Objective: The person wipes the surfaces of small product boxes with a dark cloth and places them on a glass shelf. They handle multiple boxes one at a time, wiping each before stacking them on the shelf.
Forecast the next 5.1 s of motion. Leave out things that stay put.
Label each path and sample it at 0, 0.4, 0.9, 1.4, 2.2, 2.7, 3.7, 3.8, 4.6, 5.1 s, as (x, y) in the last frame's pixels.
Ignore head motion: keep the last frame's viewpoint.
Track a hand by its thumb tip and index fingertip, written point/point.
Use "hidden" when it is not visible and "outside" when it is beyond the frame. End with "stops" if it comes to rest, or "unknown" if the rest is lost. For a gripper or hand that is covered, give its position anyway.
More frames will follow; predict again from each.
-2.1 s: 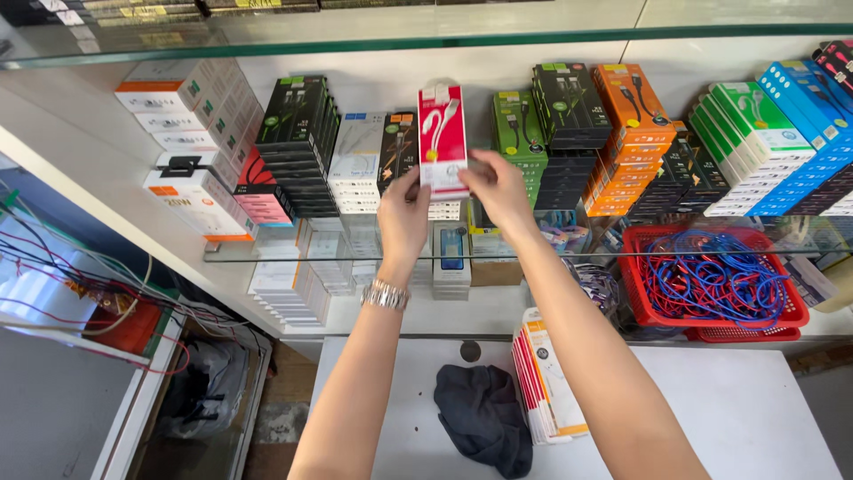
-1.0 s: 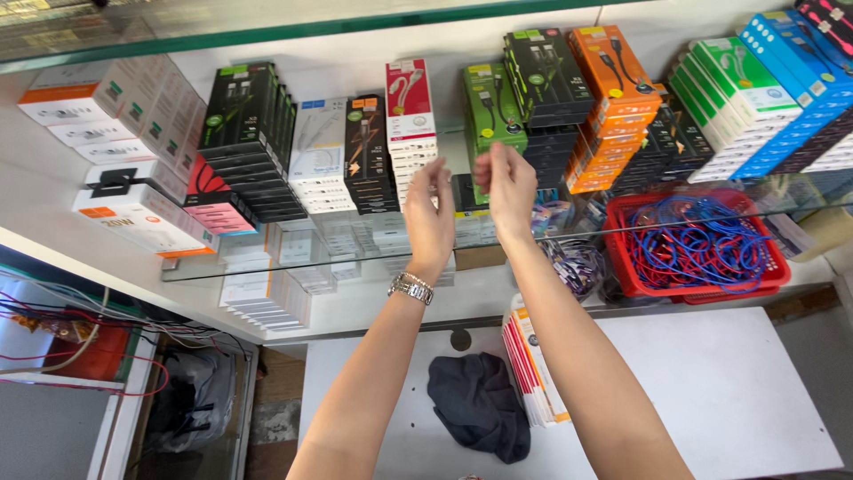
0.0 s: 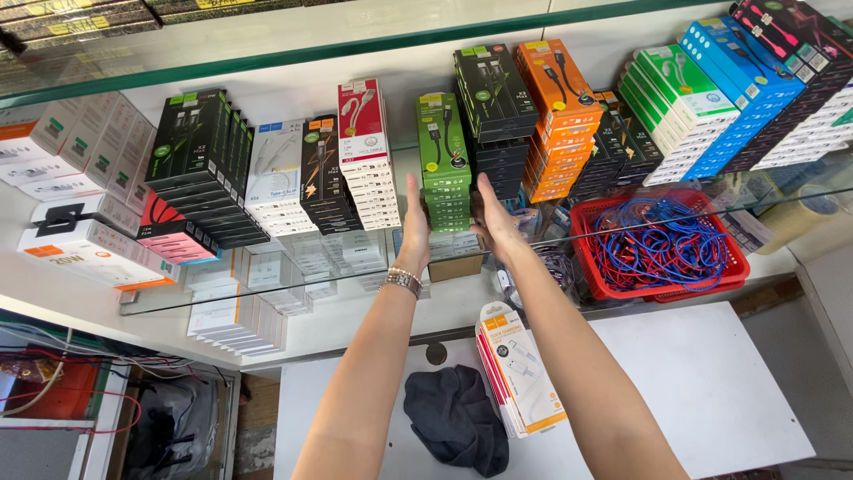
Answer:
stack of green cable boxes: (444, 149) (462, 180) (557, 243) (639, 295) (587, 344) (580, 346) stops
stack of white and orange boxes: (520, 372) (520, 372) (520, 372) (520, 372) (520, 372) (520, 372) (519, 358) (519, 358) (470, 370) (470, 370)
left hand: (410, 178)/(442, 185) (444, 212)/(468, 214) (550, 293)/(542, 277) (649, 364)/(618, 332) (595, 389)/(580, 374) (593, 431)/(584, 439) (496, 359)/(512, 357) (492, 363)/(511, 362) (428, 355)/(434, 358) (577, 349)/(563, 350)
right hand: (482, 180)/(462, 192) (502, 212)/(486, 206) (609, 285)/(581, 271) (696, 356)/(661, 334) (632, 383)/(609, 372) (645, 325)/(622, 317) (543, 345)/(519, 352) (546, 348)/(522, 355) (513, 339)/(507, 334) (616, 333)/(596, 344)

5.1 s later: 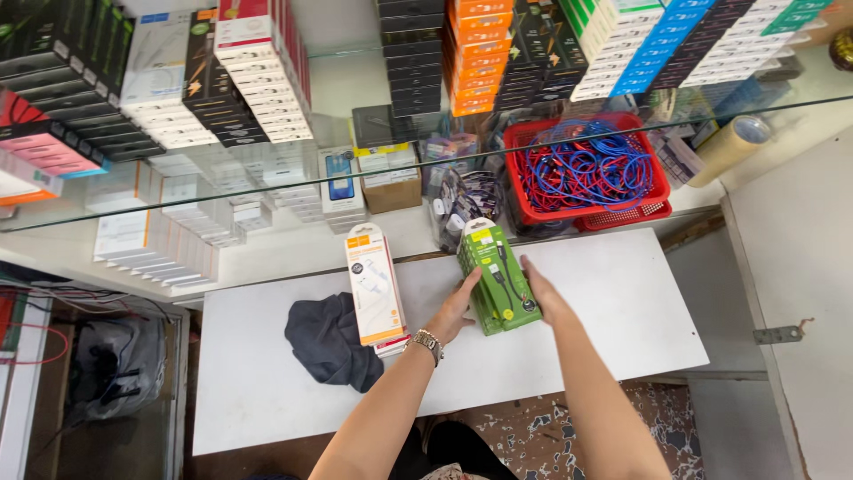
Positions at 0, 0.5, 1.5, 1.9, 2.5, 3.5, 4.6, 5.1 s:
stack of green cable boxes: (497, 277) (442, 275) (422, 288) stops
stack of wide black and green boxes: (413, 56) (413, 56) (413, 56) (403, 10) (400, 13) (417, 72) (463, 114) (532, 194)
left hand: (479, 268)/(474, 274) (450, 294)/(460, 254) (380, 108)/(369, 97) (390, 116)/(382, 103) (356, 54)/(380, 73) (388, 138)/(404, 139) (426, 167)/(453, 169) (512, 260)/(498, 243)
right hand: (526, 257)/(511, 271) (467, 271)/(450, 281) (436, 108)/(438, 94) (431, 124)/(438, 100) (437, 78)/(422, 94) (460, 145)/(436, 158) (504, 171)/(480, 165) (579, 250)/(553, 239)

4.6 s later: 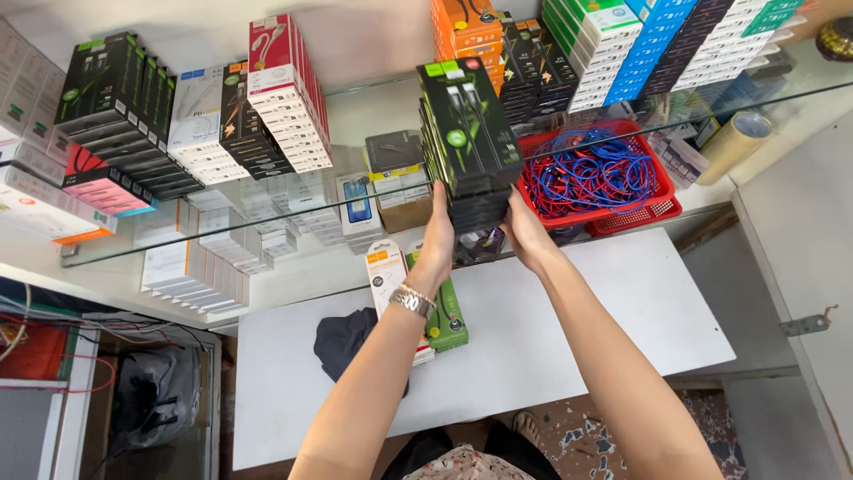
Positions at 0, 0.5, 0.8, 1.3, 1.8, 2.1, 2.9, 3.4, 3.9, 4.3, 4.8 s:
stack of wide black and green boxes: (469, 136) (542, 205) (528, 253) (505, 281) (488, 284) stops
stack of orange cable boxes: (469, 33) (469, 33) (469, 33) (469, 33) (469, 33) (469, 33) (469, 33) (469, 33) (469, 33) (472, 62) (519, 128)
left hand: (437, 185)/(463, 186) (521, 264)/(509, 251) (512, 303)/(503, 292) (488, 320)/(491, 317) (479, 351)/(479, 344) (441, 368)/(421, 370) (478, 168)/(467, 165) (472, 137)/(455, 126) (425, 102)/(432, 104) (461, 108)/(476, 105) (524, 192)/(513, 179)
right hand: (509, 184)/(487, 180) (587, 254)/(562, 245) (569, 291)/(543, 286) (540, 317)/(521, 312) (526, 311)/(506, 312) (537, 286)/(517, 284) (546, 147)/(519, 152) (528, 123)/(501, 138) (504, 100)/(488, 105) (516, 106)/(491, 112) (582, 178)/(549, 174)

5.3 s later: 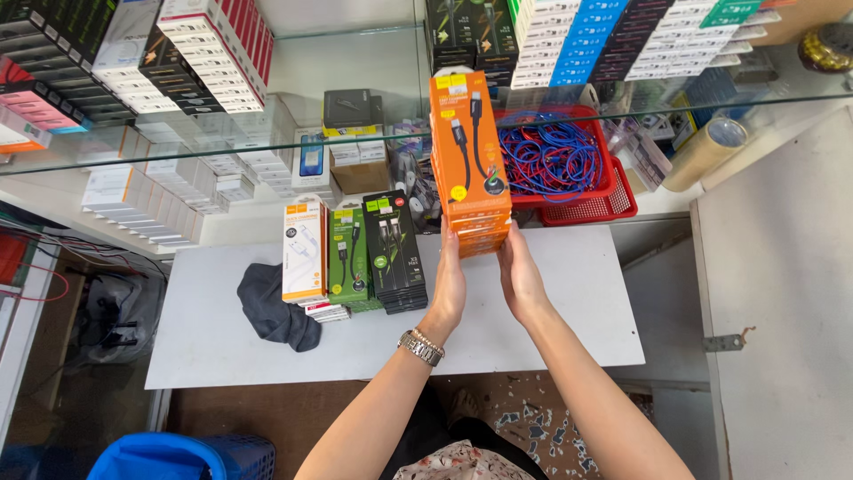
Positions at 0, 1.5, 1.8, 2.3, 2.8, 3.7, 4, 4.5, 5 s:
stack of orange cable boxes: (469, 155) (438, 243) stops
stack of slim black and green boxes: (452, 32) (452, 32) (452, 32) (452, 32) (437, 29) (463, 107) (499, 172) (511, 245) (497, 260)
left hand: (451, 233)/(447, 211) (426, 287)/(437, 307) (395, 180)/(411, 191) (402, 69)/(411, 85) (396, 23)/(402, 46) (458, 139)/(457, 138) (503, 224)/(480, 212) (511, 289)/(491, 272) (493, 288)/(479, 282)
right hand: (515, 224)/(494, 214) (493, 227)/(474, 228) (482, 163)/(461, 164) (477, 72)/(469, 85) (456, 48)/(446, 68) (506, 137)/(485, 141) (546, 215)/(523, 209) (547, 286)/(529, 279) (527, 289)/(509, 293)

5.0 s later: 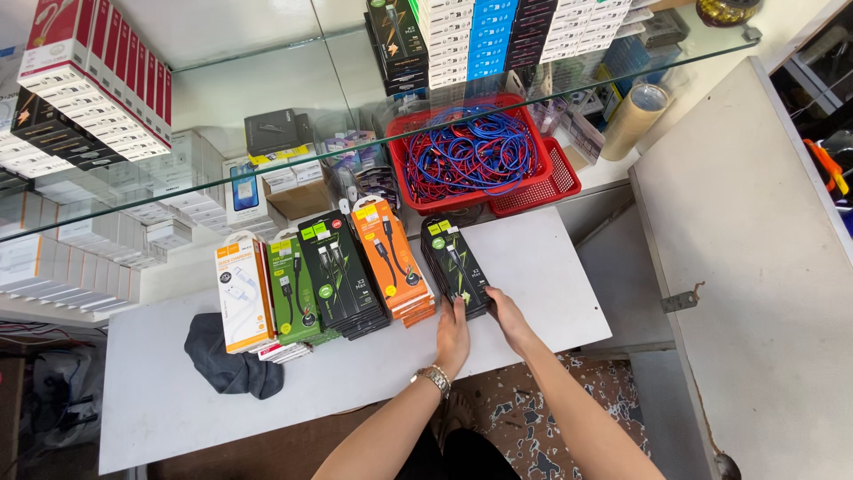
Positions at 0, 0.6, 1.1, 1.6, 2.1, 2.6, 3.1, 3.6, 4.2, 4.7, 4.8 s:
stack of black and orange boxes: (397, 43) (397, 43) (397, 43) (397, 43) (383, 38) (384, 64) (438, 134) (518, 211) (524, 252) (505, 258) (503, 257)
left hand: (457, 296)/(443, 291) (488, 288)/(453, 259) (388, 134)/(369, 122) (363, 71)/(384, 70) (358, 48)/(347, 65) (376, 95)/(371, 96) (447, 172)/(436, 160) (531, 261)/(502, 247) (537, 298)/(510, 284) (511, 290)/(494, 283) (511, 295)/(494, 285)
right hand: (491, 289)/(475, 296) (481, 247)/(478, 240) (454, 121)/(444, 116) (442, 80)/(421, 89) (416, 66)/(415, 75) (417, 76)/(405, 97) (488, 154)/(475, 163) (569, 245)/(551, 248) (570, 282)/(558, 284) (540, 280)/(526, 290) (536, 283)/(524, 285)

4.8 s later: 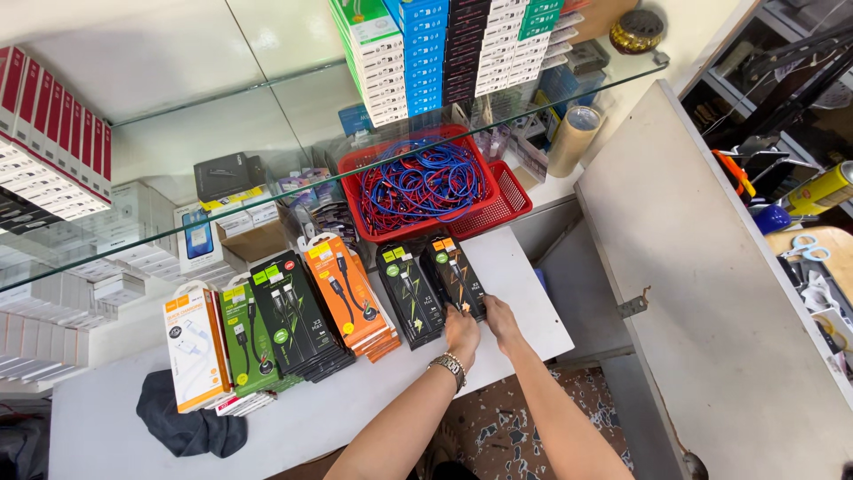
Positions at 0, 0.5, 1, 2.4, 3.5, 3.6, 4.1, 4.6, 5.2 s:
dark cloth: (185, 419) (185, 419) (185, 419) (192, 395) (216, 182) (267, 151) (304, 102) (269, 122) (189, 187)
left hand: (464, 313)/(448, 305) (462, 293)/(442, 265) (281, 307)/(282, 288) (19, 418)/(53, 402) (100, 199)/(112, 192) (126, 190)/(130, 184) (184, 175)/(168, 163) (114, 176)/(107, 165) (36, 197)/(47, 187)
right hand: (487, 298)/(477, 301) (465, 263)/(464, 250) (300, 280)/(293, 272) (57, 425)/(67, 391) (180, 207)/(142, 177) (227, 165)/(199, 137) (267, 103)/(253, 73) (201, 122)/(188, 88) (123, 198)/(92, 171)

